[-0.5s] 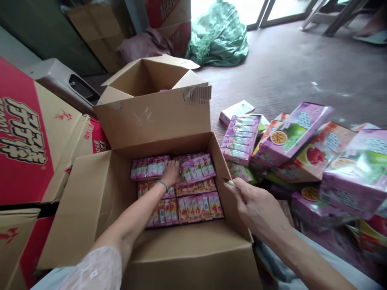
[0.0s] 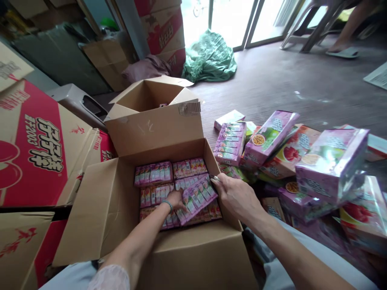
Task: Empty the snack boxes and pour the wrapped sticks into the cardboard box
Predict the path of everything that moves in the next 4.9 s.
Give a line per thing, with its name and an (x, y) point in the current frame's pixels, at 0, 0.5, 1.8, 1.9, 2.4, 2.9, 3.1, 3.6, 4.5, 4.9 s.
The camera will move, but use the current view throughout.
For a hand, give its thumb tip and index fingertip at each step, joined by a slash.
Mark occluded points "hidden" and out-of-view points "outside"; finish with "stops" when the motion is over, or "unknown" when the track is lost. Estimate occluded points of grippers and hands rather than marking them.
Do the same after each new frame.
small utility knife: (215, 180) (221, 179) (176, 252) (166, 268) (202, 232) (240, 194) (256, 178) (211, 173) (213, 197) (145, 276)
purple passion fruit snack box: (197, 197) hidden (200, 231) (193, 230) (175, 214) (287, 121) (309, 117) stops
purple passion fruit snack box: (154, 173) (154, 173) (154, 173) (154, 173) (154, 173) (154, 173) (154, 173) (154, 172) (167, 191) (176, 248)
right hand: (217, 180)/(220, 186) (223, 180)/(226, 186) outside (189, 280)/outside outside (301, 262)/(282, 263) (272, 185)/(263, 196) (211, 175)/(215, 184) (212, 203)/(216, 213) outside

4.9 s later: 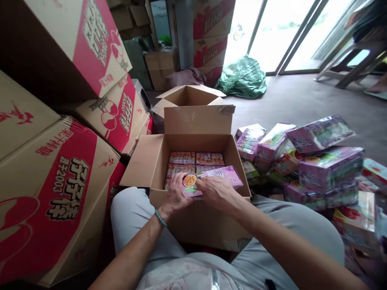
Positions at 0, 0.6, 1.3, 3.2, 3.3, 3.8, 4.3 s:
small utility knife: (198, 180) (204, 180) (302, 207) (241, 151) (241, 152) (246, 147) (237, 163)
purple passion fruit snack box: (212, 180) (208, 188) (268, 162) hidden hidden (330, 216) (330, 216)
pink and yellow grapefruit snack box: (180, 169) (180, 169) hidden (183, 171) (183, 169) (187, 166) (210, 183)
left hand: (197, 194)/(188, 175) (194, 196)/(191, 179) (307, 170)/(280, 145) (182, 163)/(170, 166) (182, 163)/(172, 164) (194, 160)/(182, 155) (200, 192)/(187, 168)
right hand: (204, 187)/(202, 190) (214, 182)/(215, 189) (308, 217)/(294, 206) (237, 149)/(236, 158) (237, 149)/(236, 158) (242, 144)/(242, 154) (237, 164)/(237, 172)

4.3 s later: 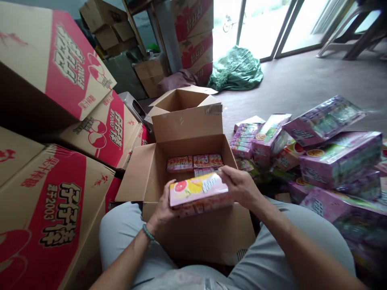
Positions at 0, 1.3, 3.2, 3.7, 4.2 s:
small utility knife: (219, 172) (286, 179) (232, 152) (255, 146) (180, 200)
pink and yellow grapefruit snack box: (200, 193) (199, 184) (364, 183) stops
pink and yellow grapefruit snack box: (206, 171) hidden (211, 173) (203, 167) (202, 193)
left hand: (185, 206)/(173, 179) (190, 197)/(177, 178) (204, 166)/(202, 169) (192, 168)/(186, 159) (183, 218)/(173, 196)
right hand: (218, 172)/(221, 181) (286, 182)/(285, 190) (230, 149)/(231, 161) (255, 141)/(251, 152) (184, 206)/(184, 207)

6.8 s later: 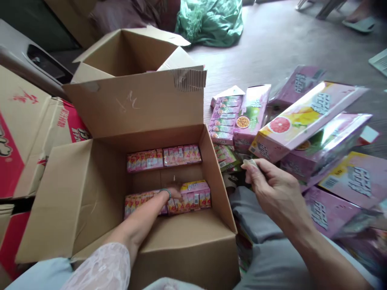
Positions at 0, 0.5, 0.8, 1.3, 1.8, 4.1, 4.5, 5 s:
small utility knife: (248, 164) (261, 211) outside outside hidden (189, 193) (202, 193) (207, 190)
pink and yellow grapefruit snack box: hidden (181, 194) (184, 238) (187, 253) (179, 238) (163, 187) (177, 197) (174, 212)
pink and yellow grapefruit snack box: (142, 205) (142, 205) (142, 205) (142, 205) (142, 205) (139, 189) (140, 185) (140, 185)
right hand: (246, 163)/(249, 179) (268, 214)/(253, 211) outside outside unknown

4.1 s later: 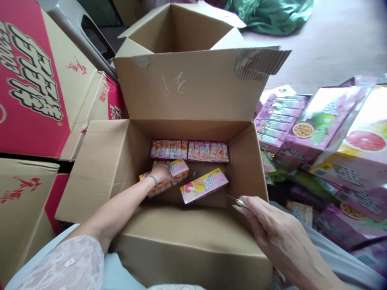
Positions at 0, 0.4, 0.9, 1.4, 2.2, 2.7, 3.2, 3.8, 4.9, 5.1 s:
small utility knife: (239, 202) (266, 209) (275, 209) (257, 200) outside outside outside (261, 201) (243, 195) (242, 195)
pink and yellow grapefruit snack box: (204, 185) (220, 202) (216, 218) (209, 223) hidden hidden hidden hidden hidden hidden
pink and yellow grapefruit snack box: (164, 177) (169, 174) (169, 174) (172, 176) outside outside (207, 226) (202, 203) stops
pink and yellow grapefruit snack box: (169, 149) (169, 149) (169, 149) (169, 149) (169, 149) (169, 149) (169, 149) (169, 149) (170, 165) (169, 167)
left hand: (173, 182)/(170, 168) (204, 202)/(199, 177) (187, 201)/(192, 178) (165, 181)/(161, 169) outside outside (165, 267)/(152, 241) (186, 191)/(180, 179) (155, 174)/(158, 161) (155, 174)/(155, 162)
right hand: (246, 208)/(240, 208) (274, 217)/(263, 214) (288, 216)/(273, 214) (264, 205)/(257, 207) outside outside outside (269, 212)/(263, 212) (251, 201)/(248, 208) (249, 198)/(249, 209)

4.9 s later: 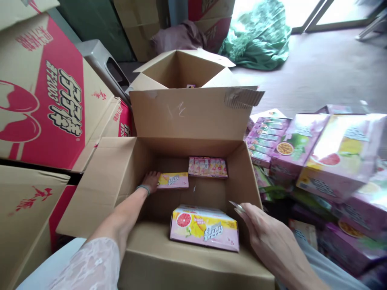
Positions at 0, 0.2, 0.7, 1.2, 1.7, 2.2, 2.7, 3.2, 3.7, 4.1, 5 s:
small utility knife: (238, 207) (236, 207) outside outside outside (306, 273) (265, 205) (254, 203) (250, 204) (251, 208) (332, 204)
pink and yellow grapefruit snack box: (171, 180) (170, 183) (218, 277) outside (226, 289) (210, 238) (204, 235) stops
pink and yellow grapefruit snack box: (208, 168) (208, 168) (208, 168) (208, 168) (208, 168) (208, 168) (208, 167) (207, 178) (201, 181) (214, 188) (200, 164)
left hand: (156, 188)/(160, 176) (157, 188)/(157, 176) outside/(174, 287) outside outside outside/(177, 241) (193, 171)/(191, 163) (195, 185)/(195, 173) (202, 180)/(198, 179) (211, 192)/(209, 192) (180, 205)/(177, 167)

